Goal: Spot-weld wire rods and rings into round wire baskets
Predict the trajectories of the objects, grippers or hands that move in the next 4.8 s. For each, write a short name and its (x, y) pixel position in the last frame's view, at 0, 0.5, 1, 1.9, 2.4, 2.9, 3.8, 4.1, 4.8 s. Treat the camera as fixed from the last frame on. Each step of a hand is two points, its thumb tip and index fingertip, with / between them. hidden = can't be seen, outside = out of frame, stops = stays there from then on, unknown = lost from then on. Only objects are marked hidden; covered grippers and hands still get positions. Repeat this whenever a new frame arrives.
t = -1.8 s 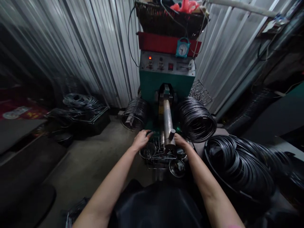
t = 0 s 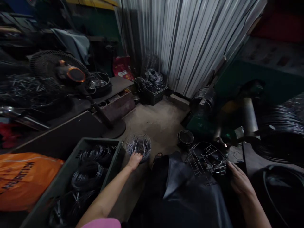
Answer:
round wire grid basket frame: (139, 147) (139, 150) (197, 193) (199, 191) (201, 190) (200, 186) (200, 186) (200, 186) (198, 190)
thin wire ring: hidden hidden hidden hidden hidden hidden (192, 111) (187, 127) (173, 170)
thin wire ring: hidden hidden hidden hidden hidden hidden outside outside (252, 220)
left hand: (140, 158)/(142, 160) (147, 160)/(148, 159) (192, 178)/(190, 166) unknown
right hand: (225, 161)/(224, 160) (228, 164)/(226, 164) (250, 213)/(252, 213) outside (291, 166)/(284, 170) (272, 158)/(267, 164) outside outside (276, 212)/(272, 207)

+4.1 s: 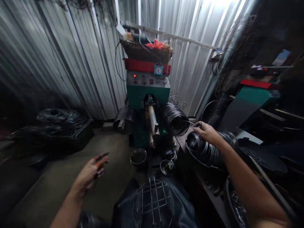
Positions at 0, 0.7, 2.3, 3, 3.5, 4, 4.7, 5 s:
thin wire ring: (107, 156) (115, 218) hidden hidden (121, 210) stops
thin wire ring: (186, 135) (176, 189) (154, 207) (152, 208) (152, 208) (152, 209) (153, 208) (154, 207)
left hand: (109, 158)/(109, 154) (139, 227)/(143, 205) unknown
right hand: (193, 128)/(194, 129) (180, 170)/(179, 168) (168, 191)/(165, 184) (168, 196)/(164, 186) (170, 213)/(166, 186) (171, 224)/(165, 188) (169, 193)/(167, 182) (169, 191)/(165, 184)

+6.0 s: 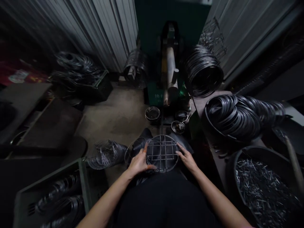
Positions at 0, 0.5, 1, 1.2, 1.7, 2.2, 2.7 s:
thin wire ring: (135, 154) (148, 137) (164, 151) (163, 152) (163, 152) (163, 153) (164, 154)
left hand: (155, 168)/(147, 143) (128, 134)/(129, 133) (150, 142)/(147, 134) (150, 146)/(149, 140) (151, 148)/(152, 142) (154, 157)/(151, 144) (154, 160)/(148, 141)
right hand: (176, 152)/(175, 143) (173, 148)/(170, 139) (180, 143)/(177, 136) (177, 145)/(173, 139) (176, 143)/(173, 139) (176, 147)/(174, 141) (177, 150)/(175, 142)

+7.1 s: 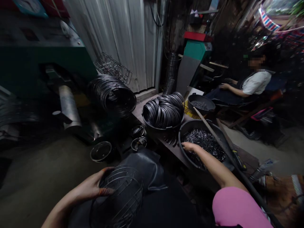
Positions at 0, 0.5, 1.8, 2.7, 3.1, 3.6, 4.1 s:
round wire grid basket frame: (118, 198) (115, 199) (100, 158) (111, 161) (108, 161) (112, 159) (106, 157)
handful of short wire rods: hidden hidden (141, 153) (116, 152) (116, 154) (116, 158) (112, 156)
left hand: (113, 190)/(117, 170) (109, 192)/(112, 176) (91, 173)/(84, 157) (107, 171)/(104, 154) (105, 170)/(99, 154) (107, 170)/(103, 154) (102, 166)/(96, 151)

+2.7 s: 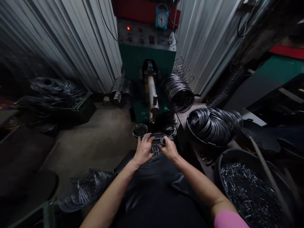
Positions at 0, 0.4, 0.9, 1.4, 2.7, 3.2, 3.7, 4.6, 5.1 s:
round wire grid basket frame: (157, 146) (156, 145) (158, 145) (155, 141) (153, 127) (153, 125) (153, 130) (153, 140) (155, 142)
handful of short wire rods: (162, 141) (163, 143) (162, 146) (160, 143) (165, 131) (175, 152) (180, 148) (170, 144) (163, 141)
left hand: (151, 152)/(155, 138) (151, 150)/(152, 136) (151, 151)/(153, 137) (150, 146)/(151, 132) (150, 130)/(149, 119) (150, 126)/(148, 116) unknown
right hand: (160, 145)/(160, 143) (159, 144)/(156, 144) (160, 147)/(155, 147) (157, 145)/(153, 144) (160, 130)/(159, 127) (176, 149)/(177, 148) (179, 144)/(181, 143) (169, 150)/(166, 148) (162, 144)/(160, 140)

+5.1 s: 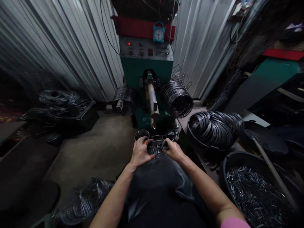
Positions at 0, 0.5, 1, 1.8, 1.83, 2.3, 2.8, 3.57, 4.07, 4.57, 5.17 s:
round wire grid basket frame: (157, 148) (158, 148) (156, 142) (154, 139) (154, 139) (154, 139) (153, 132) (153, 132) (151, 131) (149, 131) (154, 147)
handful of short wire rods: (165, 146) (165, 150) hidden hidden hidden hidden hidden (179, 154) (178, 161) (177, 158) (162, 148)
left hand: (153, 154)/(153, 140) (154, 152)/(153, 138) (152, 147)/(150, 135) (150, 143)/(150, 132) (149, 142)/(150, 132) (151, 140)/(151, 130) (150, 135)/(150, 125) (149, 132)/(148, 123) (150, 131)/(149, 122) (146, 138)/(136, 128) (149, 155)/(146, 141)
right hand: (164, 150)/(162, 145) (162, 151)/(158, 149) (158, 147)/(155, 145) (158, 141)/(154, 140) (158, 141)/(154, 140) (156, 138)/(154, 137) unknown

